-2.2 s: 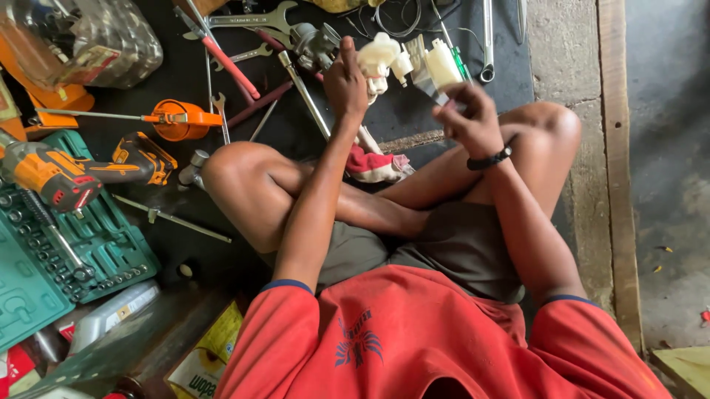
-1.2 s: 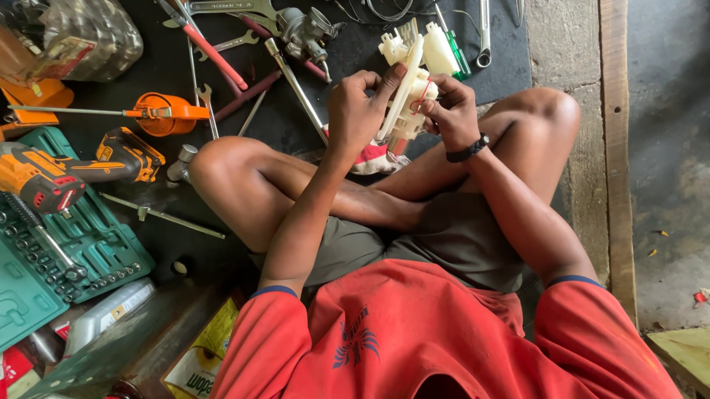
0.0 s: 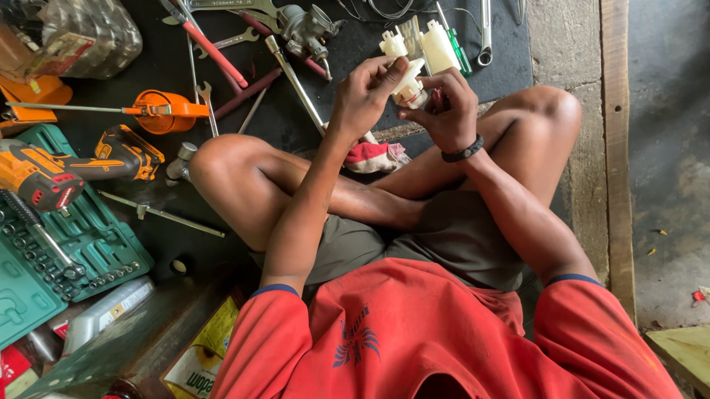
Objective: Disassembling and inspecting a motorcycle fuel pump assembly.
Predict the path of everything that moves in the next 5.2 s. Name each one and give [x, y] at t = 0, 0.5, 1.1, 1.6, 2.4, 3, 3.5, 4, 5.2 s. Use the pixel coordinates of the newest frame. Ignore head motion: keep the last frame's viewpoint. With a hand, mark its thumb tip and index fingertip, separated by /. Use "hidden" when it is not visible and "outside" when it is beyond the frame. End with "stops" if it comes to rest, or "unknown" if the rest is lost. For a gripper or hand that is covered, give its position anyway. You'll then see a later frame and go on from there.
white plastic fuel pump housing: [407, 84] [403, 91] [397, 88] [396, 89] [407, 90] [408, 87] [412, 94] stops
small red-handled screwdriver: [436, 98] [424, 91] [418, 90] [454, 112] [426, 120] [430, 114] [433, 109] [430, 107] hidden
left hand: [400, 62]/[403, 66] [398, 70]/[396, 73] [397, 67]/[405, 50] [396, 67]/[414, 61] [414, 70]/[419, 72] [425, 68]/[415, 68] [423, 73]/[423, 75] [420, 72]/[427, 77] [422, 71]/[417, 84]
right hand: [398, 114]/[422, 84] [392, 121]/[417, 94] [398, 105]/[408, 98] [450, 126]/[446, 97] [430, 132]/[421, 114] [419, 126]/[418, 111] [439, 114]/[431, 104] [432, 110]/[440, 108] [430, 93]/[436, 90]

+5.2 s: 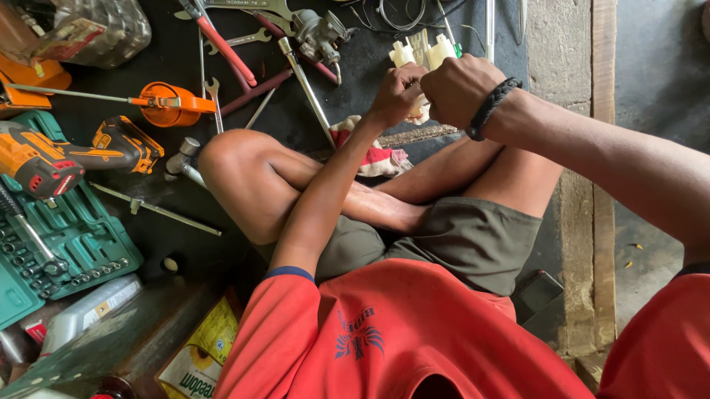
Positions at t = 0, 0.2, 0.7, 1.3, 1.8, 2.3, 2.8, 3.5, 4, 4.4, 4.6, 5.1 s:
white plastic fuel pump housing: [418, 105] [419, 105] [419, 106] [413, 105] [416, 103] [408, 95] [382, 78] [391, 82] [401, 75] [403, 75] [400, 76] [406, 68]
small red-handled screwdriver: hidden hidden hidden hidden hidden [442, 86] [433, 88] [427, 101] [422, 114] stops
left hand: [432, 79]/[425, 92] [432, 77]/[417, 91] [434, 79]/[424, 91] [428, 78]/[417, 89] [426, 73]/[410, 86] [415, 68]/[425, 78] [367, 39]/[388, 51] [355, 26]/[374, 31] [383, 70]/[401, 52] [392, 61]/[389, 51] [389, 63]/[387, 54] [379, 55]/[369, 62]
right hand: [439, 100]/[445, 98] [437, 102]/[442, 97] [438, 105]/[441, 100] [424, 110]/[434, 93] [430, 102]/[438, 89] [444, 86]/[443, 76] [429, 90]/[430, 66] [385, 120]/[404, 71] [394, 111]/[411, 66] [394, 110]/[410, 72] [393, 108]/[412, 69] [390, 102]/[422, 65]

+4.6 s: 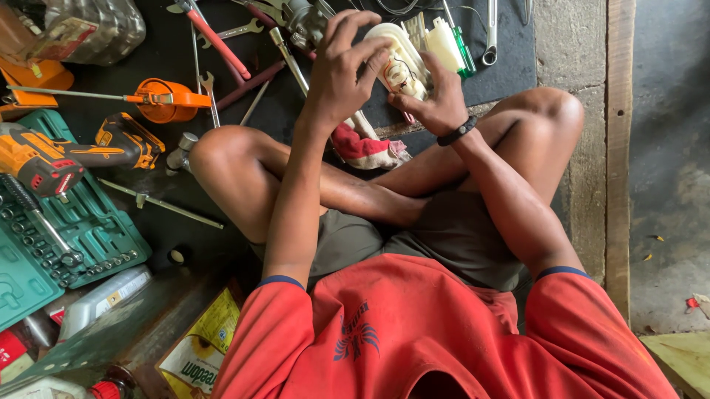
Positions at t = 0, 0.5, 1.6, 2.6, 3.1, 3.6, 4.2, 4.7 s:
white plastic fuel pump housing: [398, 64] [405, 55] [374, 68] [370, 61] [365, 61] [349, 58] [354, 48] [365, 50]
cylindrical metal pump motor with white cap: hidden hidden hidden hidden hidden [377, 114] [391, 104] [390, 104]
left hand: [385, 51]/[383, 41] [377, 42]/[368, 50] [358, 52]/[377, 51] [353, 33]/[369, 37] [343, 31]/[360, 42] [325, 21]/[354, 33] [332, 19]/[360, 24] [322, 36]/[375, 23]
right hand: [392, 98]/[412, 55] [389, 91]/[422, 51] [370, 101]/[389, 112] [370, 95]/[384, 114] [371, 99]/[388, 105] [368, 134]/[371, 136] [384, 119]/[382, 119] [380, 117]/[377, 103]

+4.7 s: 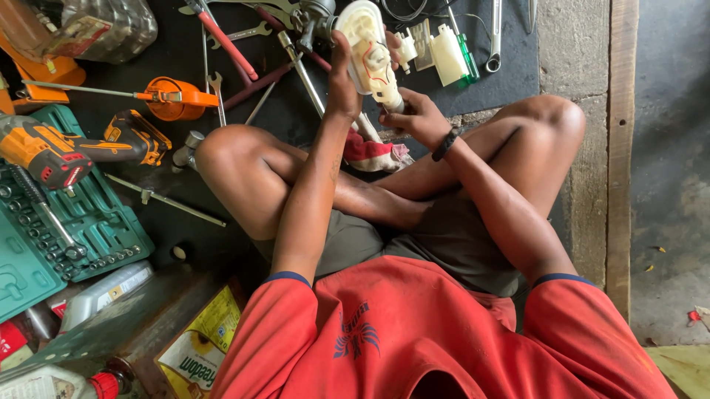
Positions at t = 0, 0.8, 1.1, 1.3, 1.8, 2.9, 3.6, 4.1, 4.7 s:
white plastic fuel pump housing: [369, 51] [358, 51] [373, 47] [366, 55] [392, 68] [406, 69] [398, 61] [388, 61] [378, 73]
cylindrical metal pump motor with white cap: [394, 105] [399, 94] [411, 84] [391, 117] hidden hidden hidden hidden [393, 126]
left hand: [328, 37]/[380, 25] [324, 23]/[322, 9] [354, 31]/[356, 10] [321, 26]/[367, 24] [378, 54]/[404, 44] [428, 86]/[411, 40] [406, 83]/[396, 43] [394, 68]/[394, 32] [380, 41]/[382, 35]
right hand: [384, 118]/[381, 105] [390, 111]/[393, 84] [404, 99]/[409, 65] [388, 108]/[386, 97] [412, 69]/[413, 66] [430, 63]/[430, 58] [422, 77]/[421, 53] [398, 82]/[403, 67] [399, 75]/[396, 61]

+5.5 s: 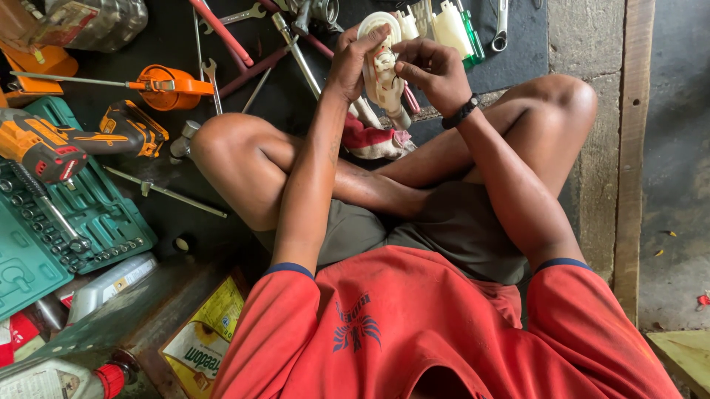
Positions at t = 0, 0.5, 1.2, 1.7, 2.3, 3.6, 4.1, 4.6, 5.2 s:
white plastic fuel pump housing: [383, 61] [376, 53] [355, 45] [354, 48] [367, 54] [333, 95] [469, 105] [431, 91] [404, 109]
cylindrical metal pump motor with white cap: [399, 116] [405, 112] [390, 100] [389, 106] [408, 100] [440, 137] [641, 113] [536, 92] [537, 116]
left hand: [383, 29]/[391, 31] [362, 15]/[374, 14] [320, 11]/[334, 10] [319, 16]/[336, 17] [332, 16]/[343, 14] [268, 95]/[270, 48] [362, 66]/[354, 5] [500, 135]/[498, 32] [523, 127]/[527, 69]
right hand: [396, 67]/[393, 50] [416, 50]/[410, 55] [392, 113]/[393, 92] [393, 119]/[393, 98] [405, 125]/[407, 120] [411, 137]/[423, 111] [577, 160]/[626, 93] [502, 114]/[519, 69] [544, 154]/[543, 106]

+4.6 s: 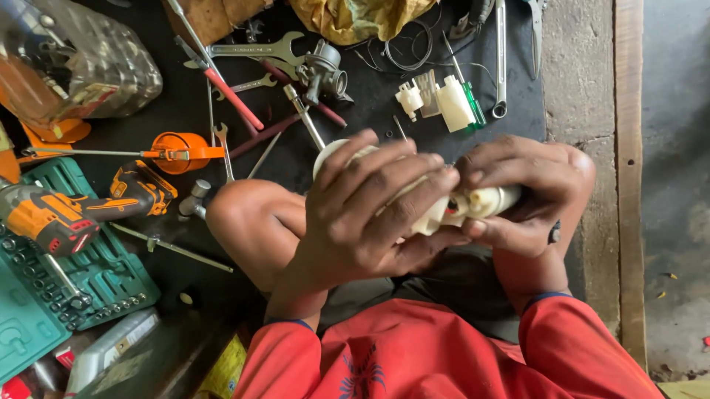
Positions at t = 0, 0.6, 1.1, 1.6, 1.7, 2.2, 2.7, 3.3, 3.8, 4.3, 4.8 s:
white plastic fuel pump housing: [408, 199] [389, 211] [389, 215] [434, 237] [444, 243] [451, 213] [460, 192] [463, 195] [471, 205] [481, 212] [473, 218]
cylindrical metal pump motor with white cap: [488, 201] [492, 215] [490, 219] [505, 211] [530, 206] [538, 177] hidden hidden hidden [536, 178] [534, 190]
left hand: [462, 235]/[451, 174] [476, 235]/[470, 206] [476, 241]/[467, 212] [468, 316]/[424, 207] [417, 271]/[347, 142] [442, 244]/[419, 180] [440, 221]/[419, 181] [478, 237]/[433, 201] [444, 252]/[427, 206] [420, 237]/[424, 218] [406, 242]/[411, 231]
right hand: [464, 217]/[475, 181] [501, 244]/[495, 209] [499, 246]/[492, 214] [506, 248]/[502, 204] [532, 234]/[533, 192] [536, 204]/[550, 169] [503, 195]/[509, 153] [499, 186]/[497, 161] [537, 159]/[535, 153] [532, 172]/[540, 185] [536, 231]/[529, 216]

